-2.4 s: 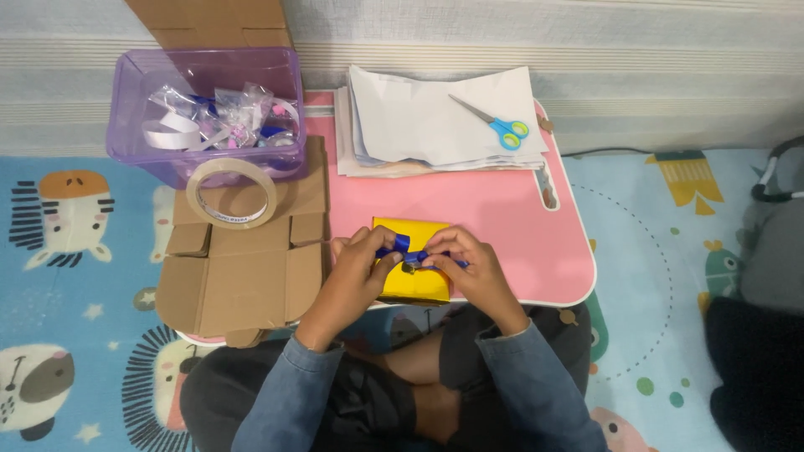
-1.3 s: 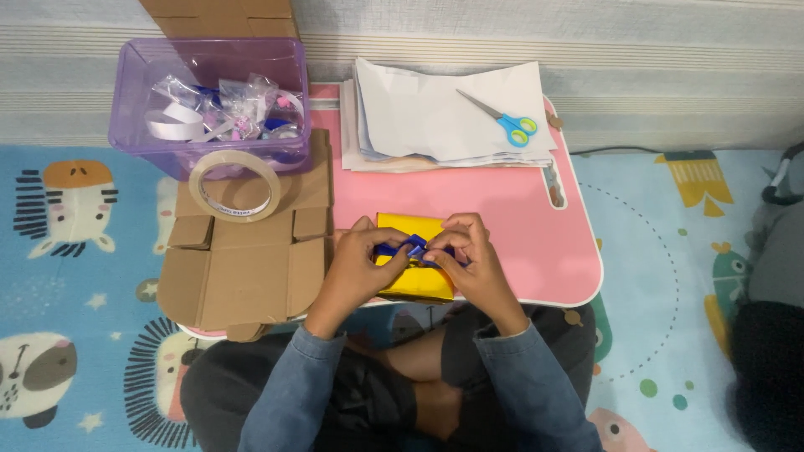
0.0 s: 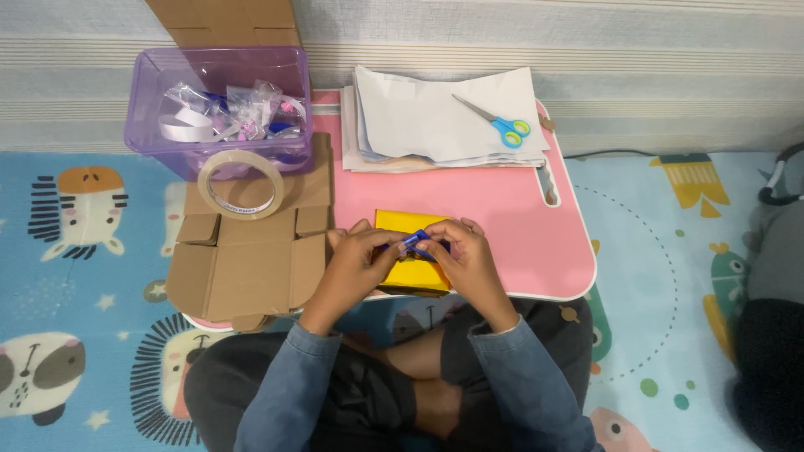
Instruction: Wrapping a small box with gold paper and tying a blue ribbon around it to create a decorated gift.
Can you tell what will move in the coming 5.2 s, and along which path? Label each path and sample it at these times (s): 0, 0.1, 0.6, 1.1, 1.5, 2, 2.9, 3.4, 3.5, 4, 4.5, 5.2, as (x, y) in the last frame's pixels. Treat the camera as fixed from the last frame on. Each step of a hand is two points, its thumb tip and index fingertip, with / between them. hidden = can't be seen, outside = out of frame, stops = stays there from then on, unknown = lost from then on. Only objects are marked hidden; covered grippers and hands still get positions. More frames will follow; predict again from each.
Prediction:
blue satin ribbon: (413, 244) (412, 242) (413, 243) (413, 244) (411, 245) (409, 244) (406, 255) (408, 258) (410, 259) (408, 252) (410, 253) (421, 261)
right hand: (422, 242)/(422, 238) (420, 243)/(424, 235) (417, 243)/(420, 233) (415, 241)/(421, 239) (416, 252)/(420, 247) (418, 261)/(415, 264) (414, 260)/(418, 266) (417, 267)/(418, 265) (417, 267)/(419, 265) (417, 255)/(413, 244) (408, 251)/(414, 235) (426, 255)/(436, 255)

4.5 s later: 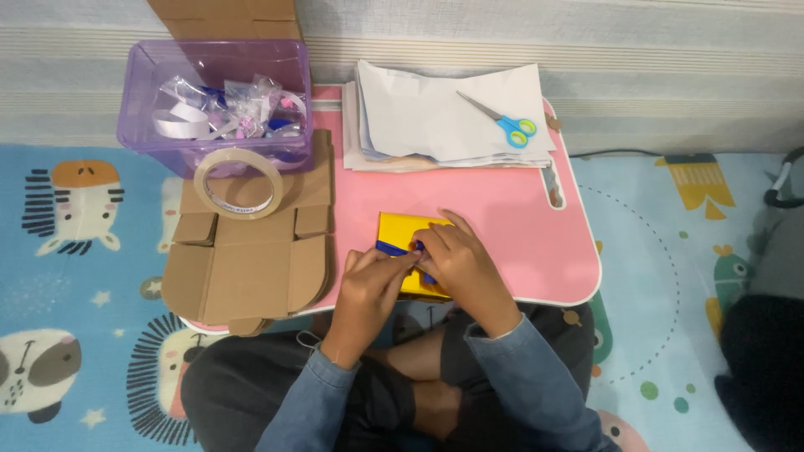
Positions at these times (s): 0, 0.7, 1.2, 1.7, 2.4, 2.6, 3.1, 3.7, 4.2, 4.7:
small gold-wrapped gift box: (413, 256) (421, 266) (426, 268) (425, 267) (429, 258) (428, 258) (430, 262) stops
left hand: (407, 262)/(417, 256) (403, 261)/(415, 254) (405, 264)/(418, 257) (409, 277)/(416, 274) (388, 250)/(394, 244) (383, 248)/(391, 244) (382, 257)/(390, 246) (423, 240)/(432, 232) (421, 237)/(429, 235) (420, 237)/(424, 233)
right hand: (410, 252)/(417, 236) (429, 256)/(439, 256) (431, 243)/(434, 247) (426, 244)/(425, 250) (431, 241)/(434, 240) (435, 244)/(438, 237) (438, 245)/(441, 234) (398, 283)/(403, 271) (421, 302)/(424, 285) (416, 300)/(414, 283)

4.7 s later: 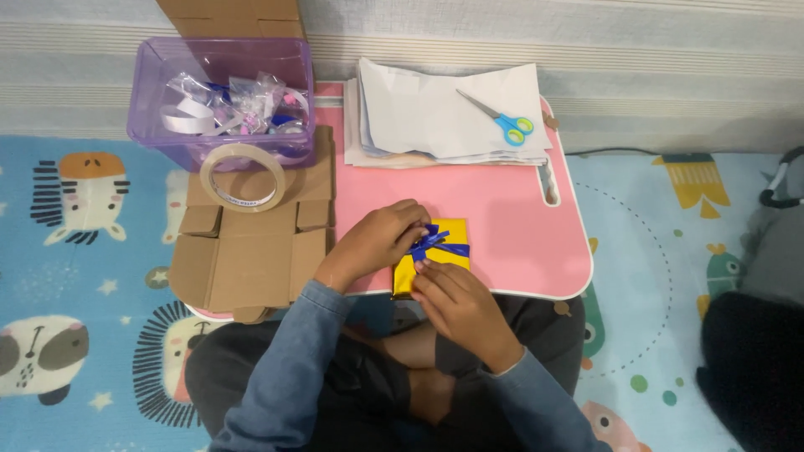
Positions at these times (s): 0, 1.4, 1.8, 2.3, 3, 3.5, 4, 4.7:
left hand: (419, 232)/(423, 228) (417, 232)/(419, 226) (419, 231)/(422, 225) (416, 225)/(419, 221) (398, 213)/(406, 181) (421, 273)/(402, 267) (441, 285)/(433, 259) (405, 274)/(411, 246)
right hand: (414, 293)/(413, 276) (429, 262)/(443, 250) (415, 263)/(434, 250) (434, 257)/(437, 264) (435, 268)/(439, 261) (457, 263)/(454, 253) (436, 231)/(439, 222) (460, 220)/(463, 203)

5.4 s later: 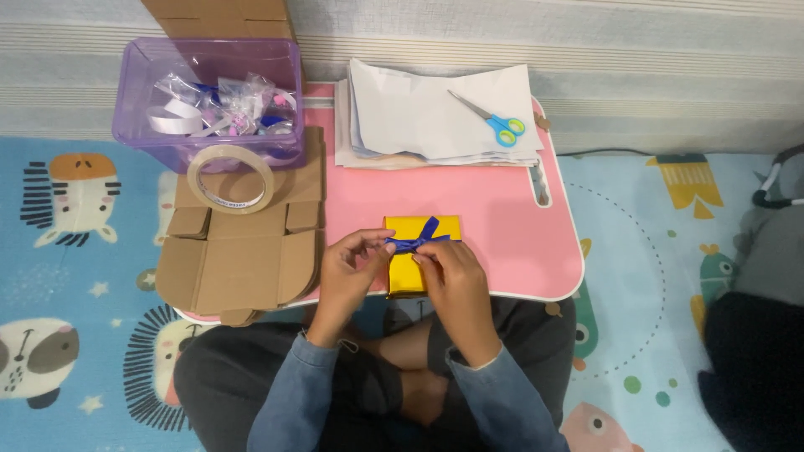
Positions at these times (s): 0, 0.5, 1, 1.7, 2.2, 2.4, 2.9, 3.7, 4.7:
blue satin ribbon: (417, 244) (418, 246) (422, 252) (435, 250) (434, 249) (434, 250) (437, 250) (427, 250) (415, 259)
left hand: (394, 249)/(393, 234) (397, 240)/(396, 227) (393, 251)/(397, 237) (430, 231)/(427, 230) (426, 228)/(422, 224) (422, 225)/(421, 222) (422, 224)/(421, 223) (393, 262)/(389, 255) (398, 259)/(399, 255)
right hand: (419, 256)/(420, 258) (426, 260)/(414, 254) (433, 268)/(415, 255) (432, 264)/(436, 264) (440, 262)/(432, 253) (440, 262)/(433, 257) (440, 269)/(434, 268) (455, 244)/(447, 235) (418, 263)/(418, 262)

